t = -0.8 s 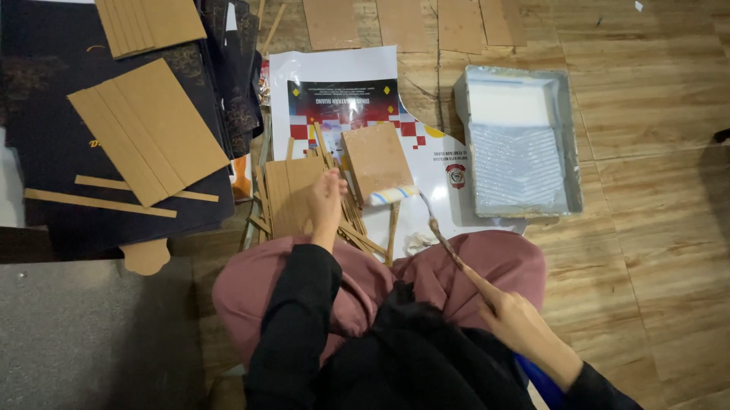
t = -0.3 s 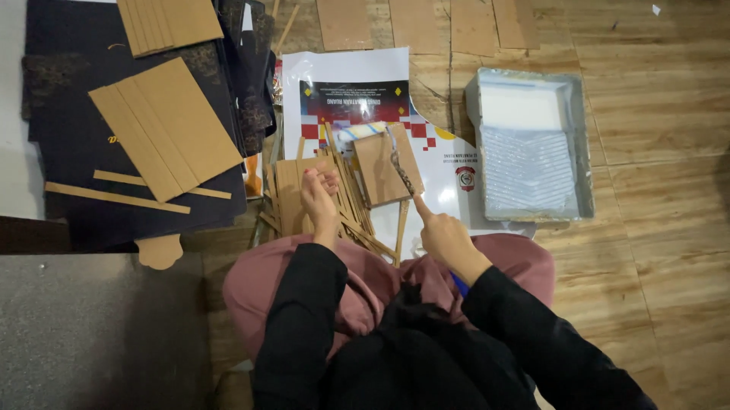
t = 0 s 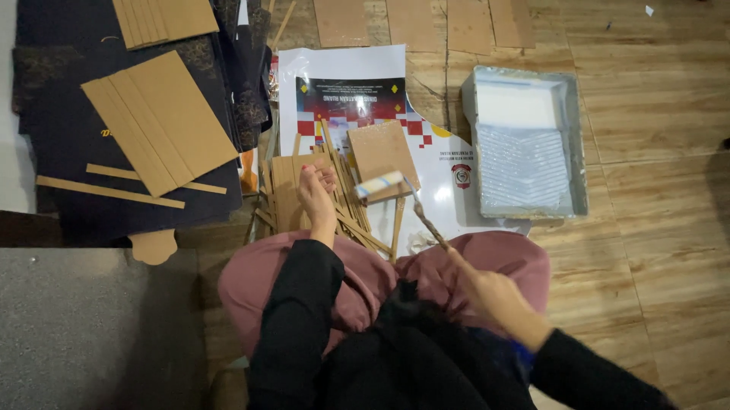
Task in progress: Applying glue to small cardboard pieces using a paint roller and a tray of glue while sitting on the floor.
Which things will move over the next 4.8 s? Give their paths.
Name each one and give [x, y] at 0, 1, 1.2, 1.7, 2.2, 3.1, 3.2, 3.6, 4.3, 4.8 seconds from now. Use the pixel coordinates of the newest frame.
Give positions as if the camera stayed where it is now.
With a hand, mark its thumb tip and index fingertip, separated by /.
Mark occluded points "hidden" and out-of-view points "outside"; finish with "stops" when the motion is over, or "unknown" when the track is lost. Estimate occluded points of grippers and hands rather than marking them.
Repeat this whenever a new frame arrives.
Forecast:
paint roller with blue handle: [443, 243] [551, 206] [551, 206] [551, 206] [551, 206] [551, 206] [551, 206] [551, 206] [552, 213] [566, 196]
small brown cardboard rectangle: [382, 157] [382, 157] [382, 157] [382, 157] [383, 160] [337, 83] [327, 76] [320, 89] stops
left hand: [305, 169]/[322, 162] [359, 176]/[357, 176] [363, 176]/[359, 178] [371, 178]/[364, 179] [371, 185]/[361, 182] [323, 127]/[317, 115] [309, 118]/[305, 108] [333, 150]/[321, 140] [369, 213]/[366, 201] [369, 210]/[367, 202]
right hand: [467, 290]/[453, 248] [557, 215]/[569, 202] [488, 198]/[486, 181] [425, 189]/[422, 183] [419, 191]/[418, 187] [438, 172]/[430, 168] [445, 179]/[436, 174] [545, 191]/[542, 183] [556, 244]/[560, 233] [574, 224]/[567, 200]

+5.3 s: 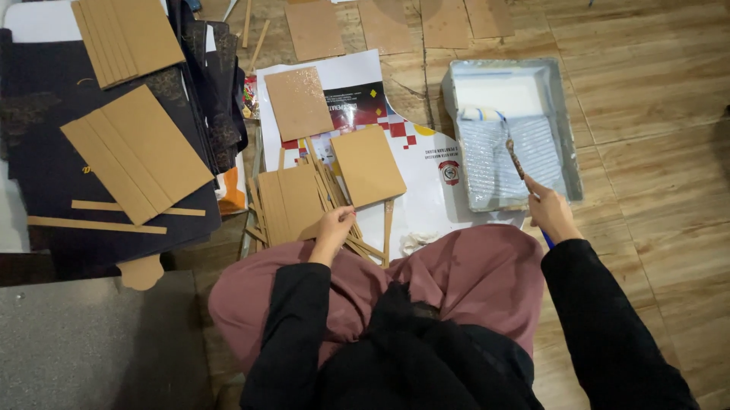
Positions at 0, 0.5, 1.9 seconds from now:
paint roller with blue handle: [524, 177] [561, 214] [418, 221]
right hand: [529, 198]/[524, 181] [586, 244]/[574, 223] [433, 263]/[422, 224]

